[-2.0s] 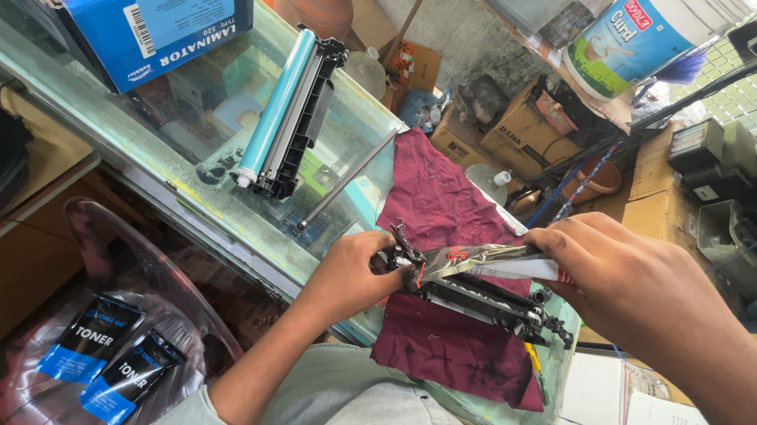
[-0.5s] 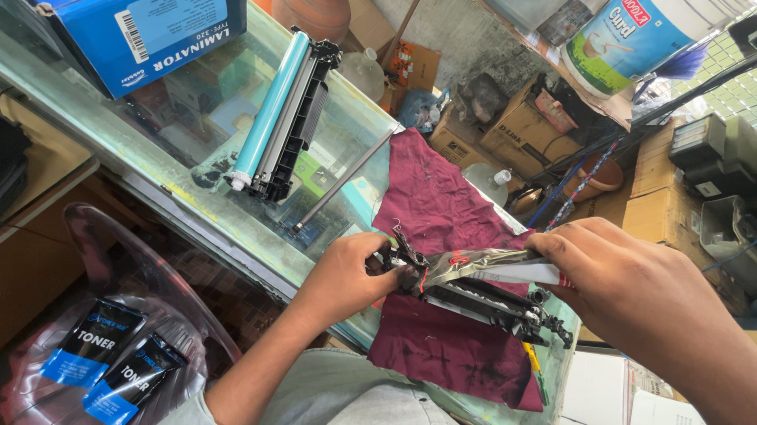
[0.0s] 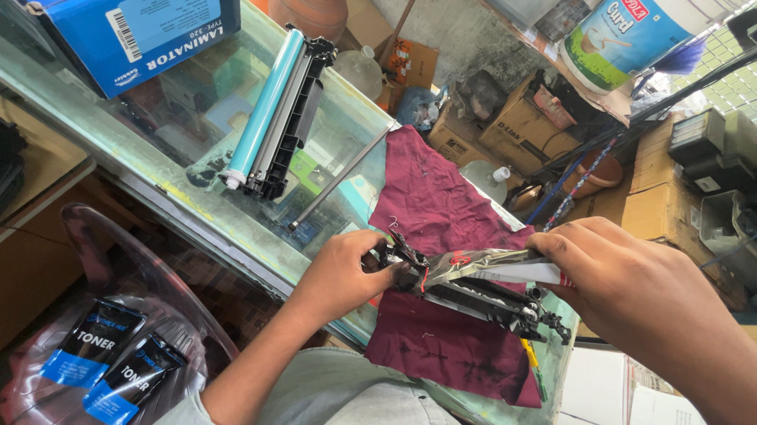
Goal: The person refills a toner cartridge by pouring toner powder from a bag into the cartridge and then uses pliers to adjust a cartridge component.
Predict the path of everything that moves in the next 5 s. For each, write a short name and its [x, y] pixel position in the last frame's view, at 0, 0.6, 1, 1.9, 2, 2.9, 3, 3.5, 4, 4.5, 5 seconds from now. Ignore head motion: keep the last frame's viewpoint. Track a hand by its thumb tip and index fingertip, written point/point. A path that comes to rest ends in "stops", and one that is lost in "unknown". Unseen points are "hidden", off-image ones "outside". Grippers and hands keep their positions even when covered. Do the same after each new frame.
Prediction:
foil toner powder bag: [499, 267] [507, 270] [509, 270] [517, 274] [517, 275] [529, 278] [529, 278] [535, 281] [541, 284] [548, 289] [565, 305]
right hand: [556, 286]/[545, 245] [567, 292]/[554, 251] [569, 293]/[557, 252] [576, 296]/[568, 256] [577, 296]/[569, 256] [587, 298]/[577, 260] [589, 298]/[578, 261] [596, 301]/[582, 263] [601, 308]/[587, 266] [608, 310]/[593, 268] [594, 329]/[608, 292]

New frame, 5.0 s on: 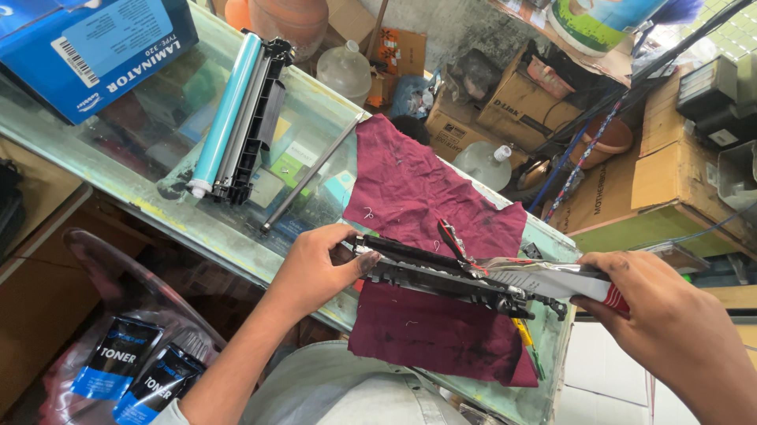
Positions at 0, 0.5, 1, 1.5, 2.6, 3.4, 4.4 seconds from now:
foil toner powder bag: [550, 281] [563, 284] [571, 286] [574, 286] [577, 286] stops
right hand: [581, 303]/[592, 264] [600, 307]/[604, 265] [607, 306]/[610, 268] [618, 306]/[619, 267] [629, 309]/[624, 268] [634, 304]/[617, 261] [635, 303]/[624, 263]

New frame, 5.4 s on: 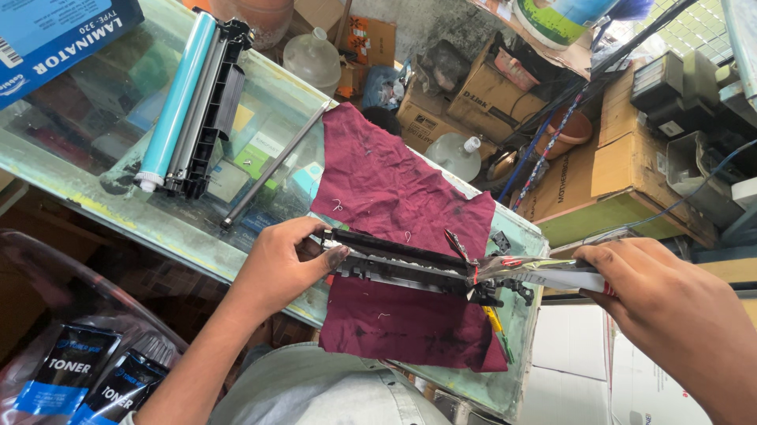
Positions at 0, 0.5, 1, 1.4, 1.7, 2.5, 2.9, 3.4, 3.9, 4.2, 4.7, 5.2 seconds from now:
foil toner powder bag: [544, 274] [538, 273] [532, 271] [528, 270] [525, 270] [515, 267] [510, 267] [499, 265] [491, 260] [487, 260] [477, 257] [468, 254]
right hand: [598, 294]/[588, 251] [593, 291]/[581, 250] [588, 291]/[574, 250] [584, 289]/[571, 247] [581, 292]/[568, 249] [571, 284]/[562, 247] [569, 280]/[557, 246] [556, 281]/[543, 240] [550, 273]/[530, 229] [547, 270]/[526, 229] [538, 270]/[517, 228] [528, 267]/[509, 222]

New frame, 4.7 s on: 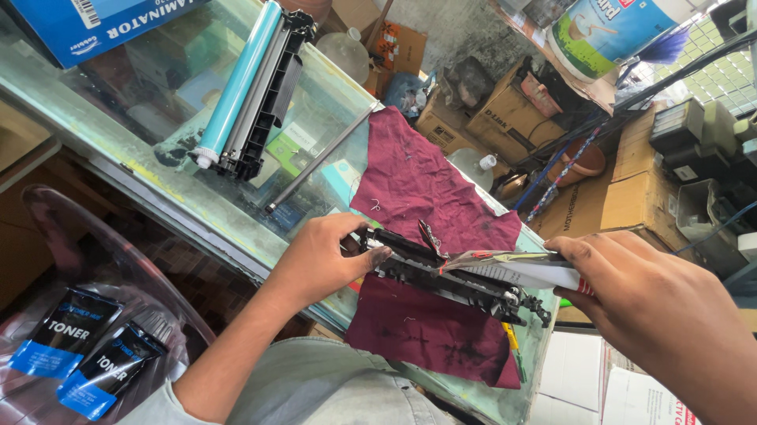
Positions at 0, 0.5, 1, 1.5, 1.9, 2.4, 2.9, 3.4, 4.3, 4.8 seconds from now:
foil toner powder bag: [515, 268] [506, 264] [495, 259] [483, 258] [475, 253] [463, 250] [455, 245] [448, 241] stops
left hand: [390, 255]/[370, 243] [389, 255]/[370, 241] [387, 255]/[371, 241] [386, 256]/[372, 241] [382, 256]/[369, 245] [381, 256]/[363, 247] [378, 257]/[366, 244] [388, 258]/[350, 256] [386, 257]/[354, 253] [384, 258]/[360, 254]
right hand: [576, 289]/[560, 245] [567, 284]/[553, 238] [558, 280]/[542, 232] [550, 273]/[533, 226] [543, 268]/[524, 220] [526, 270]/[513, 216] [516, 266]/[503, 212] [509, 267]/[490, 203] stops

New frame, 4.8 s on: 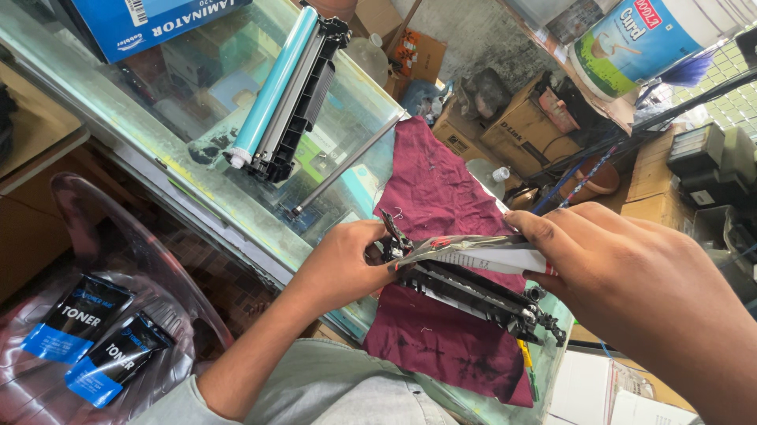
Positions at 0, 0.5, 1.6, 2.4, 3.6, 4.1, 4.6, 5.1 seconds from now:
foil toner powder bag: [477, 254] [477, 253] [481, 256] [489, 262] [508, 272] [512, 274] [520, 277] [528, 280]
left hand: [409, 265]/[383, 258] [403, 264]/[389, 249] [401, 261]/[387, 250] [404, 262]/[385, 249] [402, 258]/[384, 240] stops
right hand: [542, 281]/[526, 220] [543, 283]/[525, 219] [543, 284]/[533, 223] [549, 289]/[540, 228] [561, 300]/[555, 244] [569, 303]/[559, 247] [576, 306]/[567, 249] [582, 308]/[570, 251]

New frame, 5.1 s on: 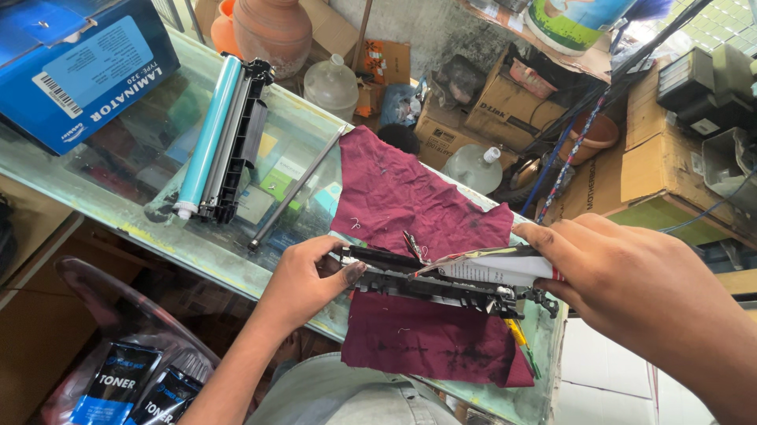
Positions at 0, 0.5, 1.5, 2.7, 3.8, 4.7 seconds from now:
foil toner powder bag: [492, 266] [502, 268] [531, 274] [548, 276] [560, 278] [560, 278]
right hand: [549, 282]/[525, 227] [567, 284]/[539, 229] [592, 290]/[569, 239] [601, 299]/[584, 242] [617, 302]/[596, 243] [617, 301]/[595, 242]

